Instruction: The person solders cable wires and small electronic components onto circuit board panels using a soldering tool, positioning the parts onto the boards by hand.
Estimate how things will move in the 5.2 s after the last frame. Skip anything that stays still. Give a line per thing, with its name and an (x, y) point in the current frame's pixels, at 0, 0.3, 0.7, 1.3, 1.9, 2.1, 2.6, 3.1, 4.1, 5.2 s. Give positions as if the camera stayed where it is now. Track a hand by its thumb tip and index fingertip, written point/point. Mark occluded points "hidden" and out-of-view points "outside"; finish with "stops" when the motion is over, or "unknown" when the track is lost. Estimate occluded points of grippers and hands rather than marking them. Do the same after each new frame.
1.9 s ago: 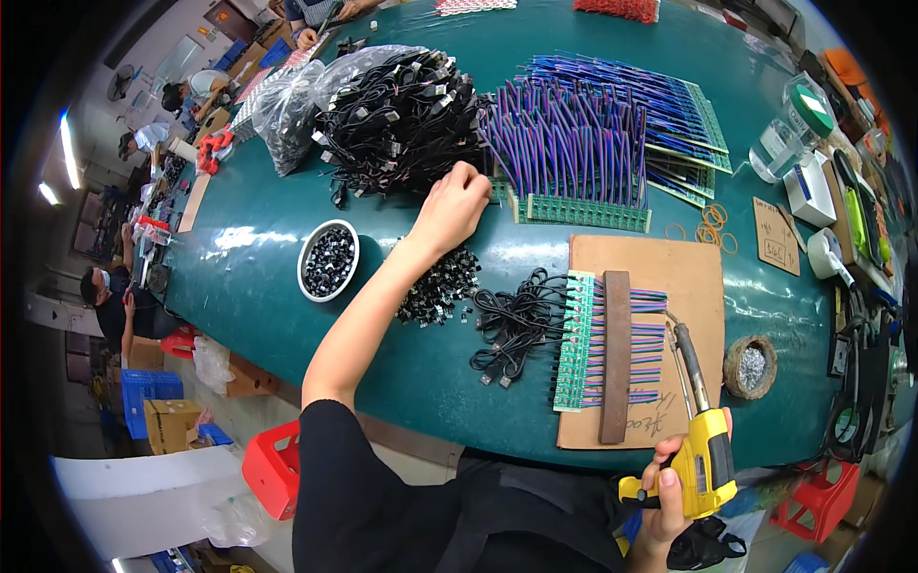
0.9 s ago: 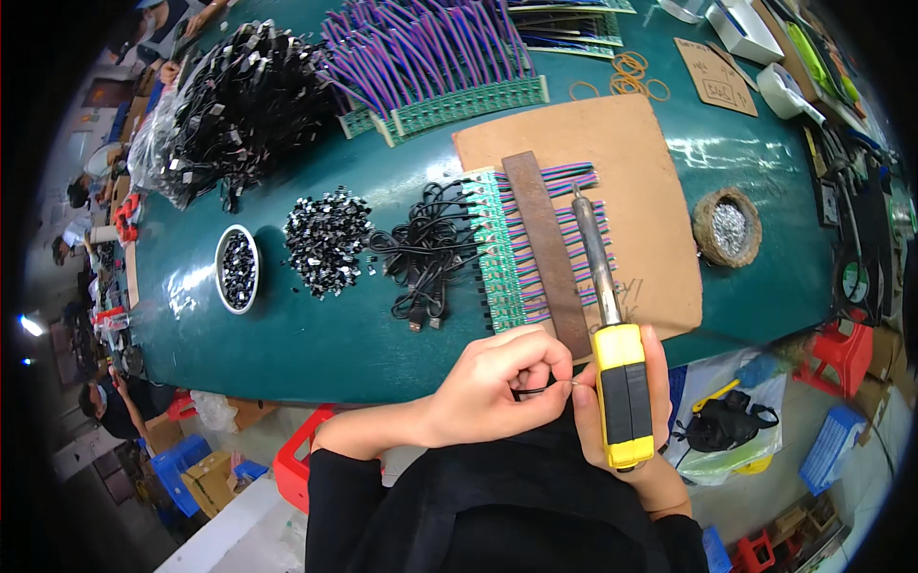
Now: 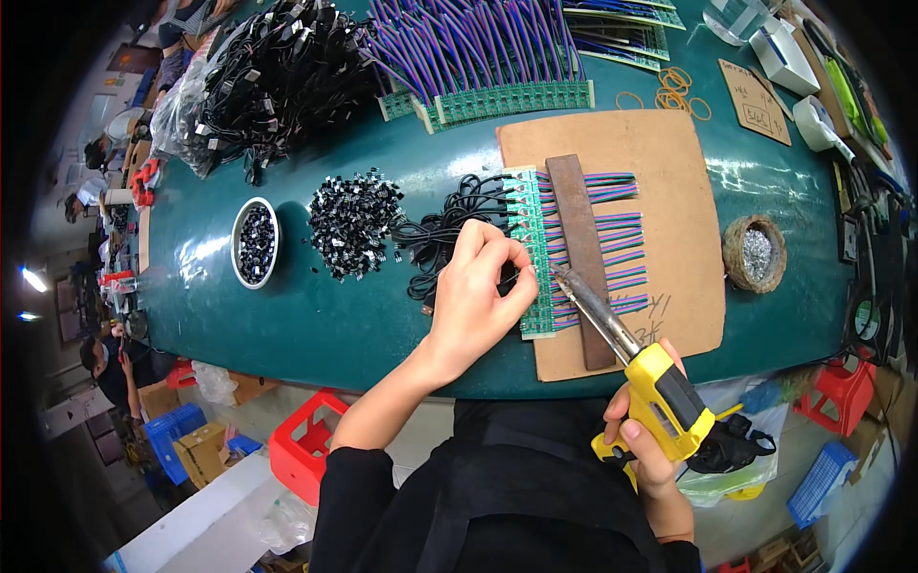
yellow soldering gun: (657, 384) (649, 380) (657, 380) (660, 380) (658, 376) (654, 378) (646, 373) (653, 370) (674, 365) (691, 359)
left hand: (524, 272)/(518, 265) (524, 273)/(517, 264) (524, 270)/(520, 265) (524, 270)/(520, 264) (523, 270)/(519, 265) (524, 270)/(516, 266) (527, 261)/(512, 263) (527, 258)/(509, 265) (529, 260)/(513, 260) (524, 307)/(508, 314)
right hand: (625, 423)/(660, 340) (616, 421)/(644, 340) (615, 423)/(648, 339) (620, 421)/(653, 337) (623, 418)/(656, 332) (621, 416)/(651, 334) (610, 411)/(642, 334) (617, 410)/(649, 330) (641, 404)/(672, 326) (646, 394)/(693, 318)

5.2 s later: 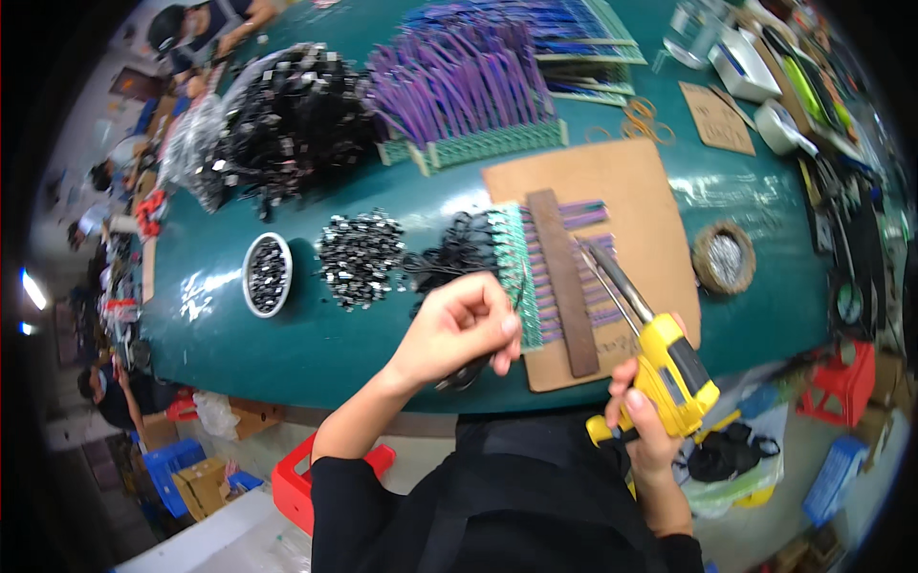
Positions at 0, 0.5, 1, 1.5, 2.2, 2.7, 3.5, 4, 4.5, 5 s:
yellow soldering gun: (670, 358) (644, 368) (627, 364) (651, 380) (631, 385) (650, 388) (633, 394) (632, 394) (629, 394) (657, 384)
black USB cable: (466, 371) (541, 407) (528, 396) (454, 367) (454, 366) (454, 366) (452, 368) (453, 367) (454, 369) (458, 361)
left hand: (514, 319)/(501, 327) (578, 406)/(566, 391) (568, 393)/(567, 385) (512, 300)/(509, 294) (516, 294)/(510, 286) (513, 298)/(513, 289) (502, 306)/(512, 301) stops
right hand: (630, 392)/(669, 323) (601, 392)/(652, 325) (585, 395)/(642, 324) (616, 416)/(651, 336) (599, 421)/(625, 350) (618, 427)/(648, 350) (603, 430)/(629, 359) (601, 432)/(627, 360) (601, 431)/(625, 360) (624, 424)/(655, 349)

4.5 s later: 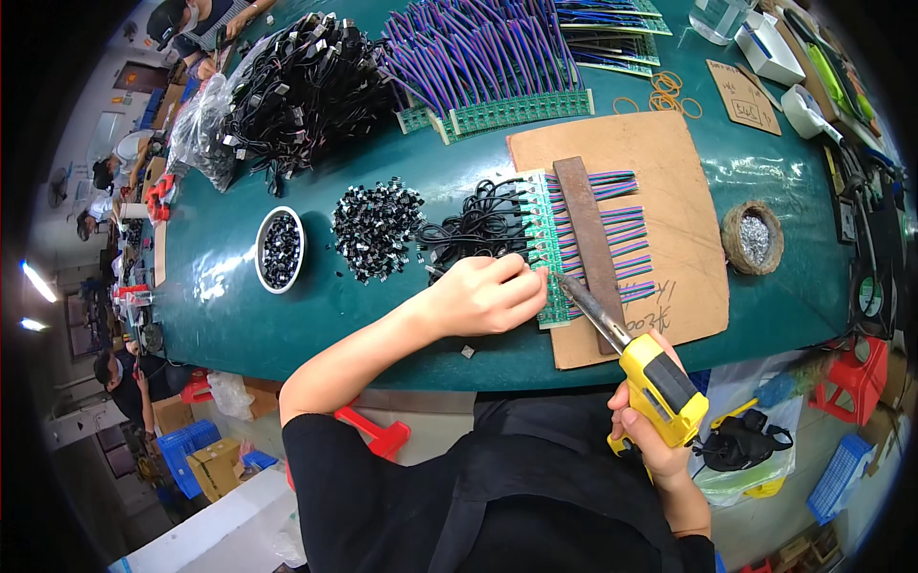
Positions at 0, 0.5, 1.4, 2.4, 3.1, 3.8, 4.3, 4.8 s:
yellow soldering gun: (654, 372) (683, 363) (704, 343) (647, 370) (662, 378) (670, 379) (677, 382) (671, 386)
black USB cable: (472, 344) (476, 336) hidden (479, 323) hidden hidden hidden hidden
black USB cable: hidden hidden (510, 279) (540, 365) (497, 353) (497, 354) (497, 355) (487, 348)
left hand: (524, 283)/(540, 276) (528, 284)/(539, 275) (533, 294)/(501, 274) (581, 364)/(582, 354) (533, 280)/(538, 273) (534, 280)/(538, 275) (540, 285)/(543, 278) (533, 289)/(542, 281)
right hand: (625, 411)/(650, 337) (649, 404)/(681, 327) (658, 379)/(705, 308) (608, 393)/(666, 323) (631, 415)/(659, 338) (636, 417)/(667, 338) (641, 422)/(670, 343) (637, 425)/(666, 346)

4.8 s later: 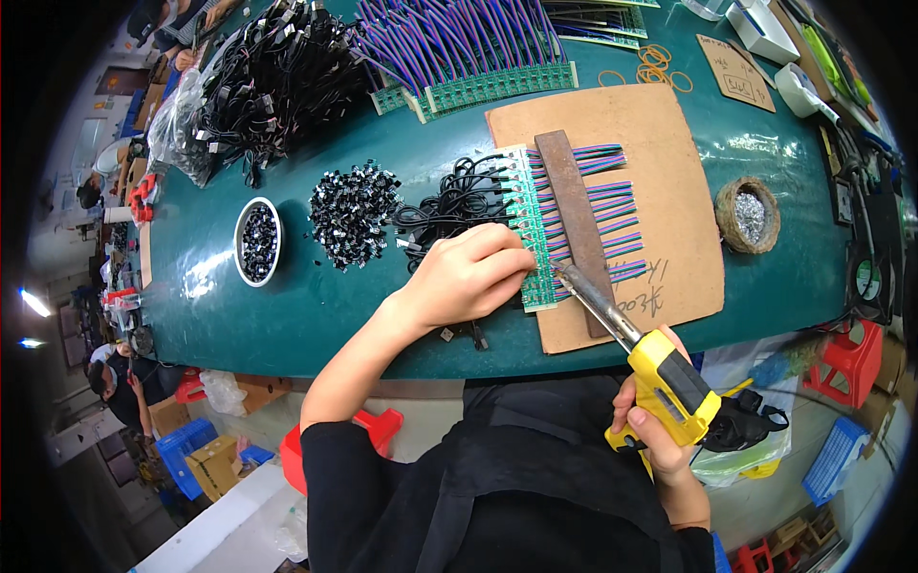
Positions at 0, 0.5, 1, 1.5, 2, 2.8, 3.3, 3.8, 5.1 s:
yellow soldering gun: (666, 371) (652, 369) (664, 366) (687, 349) (705, 337) (683, 352) (660, 350) (658, 335) (662, 370)
black USB cable: hidden hidden hidden hidden (431, 231) (565, 375) (564, 368) (550, 358) (423, 273)
left hand: (518, 270)/(527, 263) (514, 273)/(529, 267) (513, 271)/(527, 263) (264, 123)/(249, 105) (420, 224)/(394, 203) (608, 390)/(613, 361) (599, 377)/(594, 367) (587, 370)/(584, 357) (523, 273)/(520, 264)
right hand: (631, 411)/(660, 329) (619, 412)/(645, 329) (629, 409)/(656, 324) (656, 391)/(684, 307) (660, 373)/(707, 299) (625, 376)/(694, 297) (613, 364)/(681, 297) (606, 362)/(673, 284) (631, 409)/(656, 327)

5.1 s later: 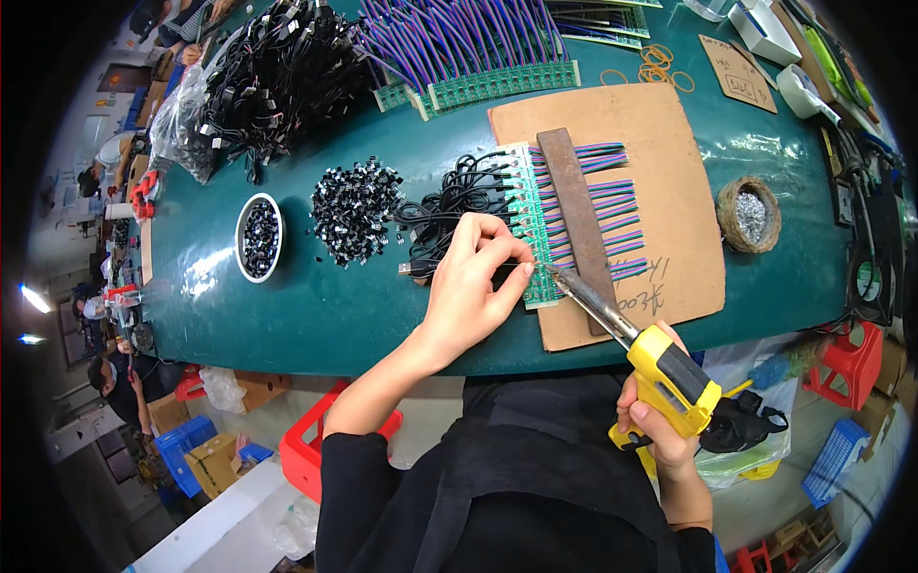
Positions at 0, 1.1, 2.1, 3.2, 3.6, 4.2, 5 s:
yellow soldering gun: (664, 367) (674, 372) (680, 368) (701, 352) (716, 357) (669, 339) (649, 354)
black USB cable: hidden hidden hidden (335, 79) (421, 173) (558, 361) (549, 375)
left hand: (527, 269)/(524, 260) (511, 278)/(528, 266) (509, 281)/(529, 272) (340, 121)/(336, 130) (408, 161)/(407, 145) (604, 366)/(601, 360) (588, 372)/(586, 364)
right hand: (634, 405)/(659, 324) (644, 412)/(666, 329) (646, 410)/(670, 326) (670, 394)/(697, 310) (684, 393)/(713, 313) (622, 368)/(681, 291) (606, 373)/(667, 313)

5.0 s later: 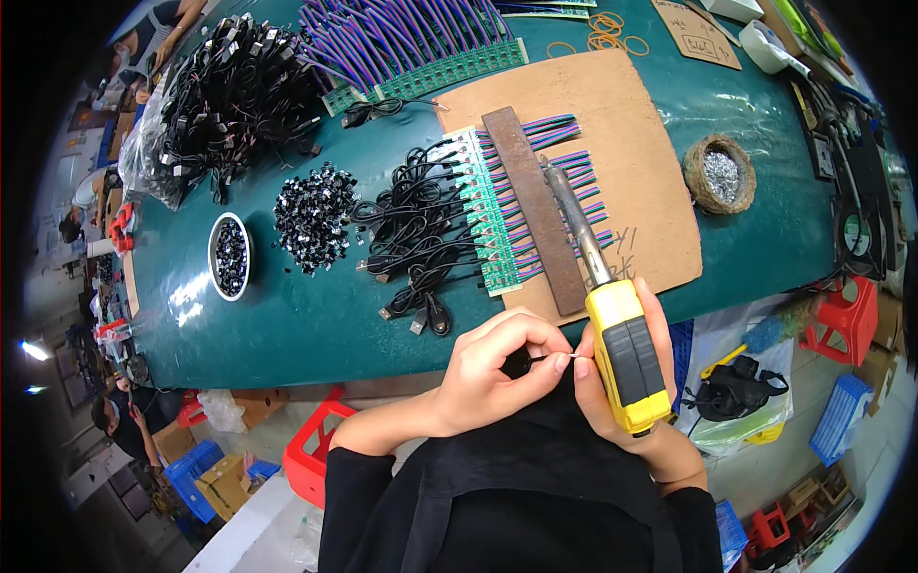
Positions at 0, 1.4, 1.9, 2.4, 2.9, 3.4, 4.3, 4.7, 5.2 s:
yellow soldering gun: (622, 331) (669, 355) (677, 350) (663, 356) (649, 353) (654, 350) (686, 347) (652, 334) (605, 334)
black USB cable: (519, 362) (401, 304) (401, 303) (398, 297) (395, 300) (394, 301) (428, 319) hidden hidden
black USB cable: (372, 112) (372, 112) (372, 112) (372, 112) (372, 112) (372, 112) (422, 104) (490, 303) (520, 371)
left hand: (561, 356)/(558, 347) (496, 274)/(489, 271) (500, 276)/(490, 269) (487, 283)/(491, 269) (482, 286)/(492, 268) (480, 282)/(495, 266) (424, 102)/(425, 90) (534, 323)/(533, 314) (554, 369)/(550, 355)
right hand: (579, 355)/(637, 286) (638, 399)/(654, 308) (647, 394)/(664, 303) (636, 399)/(652, 307) (620, 396)/(633, 310) (621, 398)/(634, 311) (651, 390)/(674, 300) (603, 372)/(650, 285) (567, 360)/(607, 291)

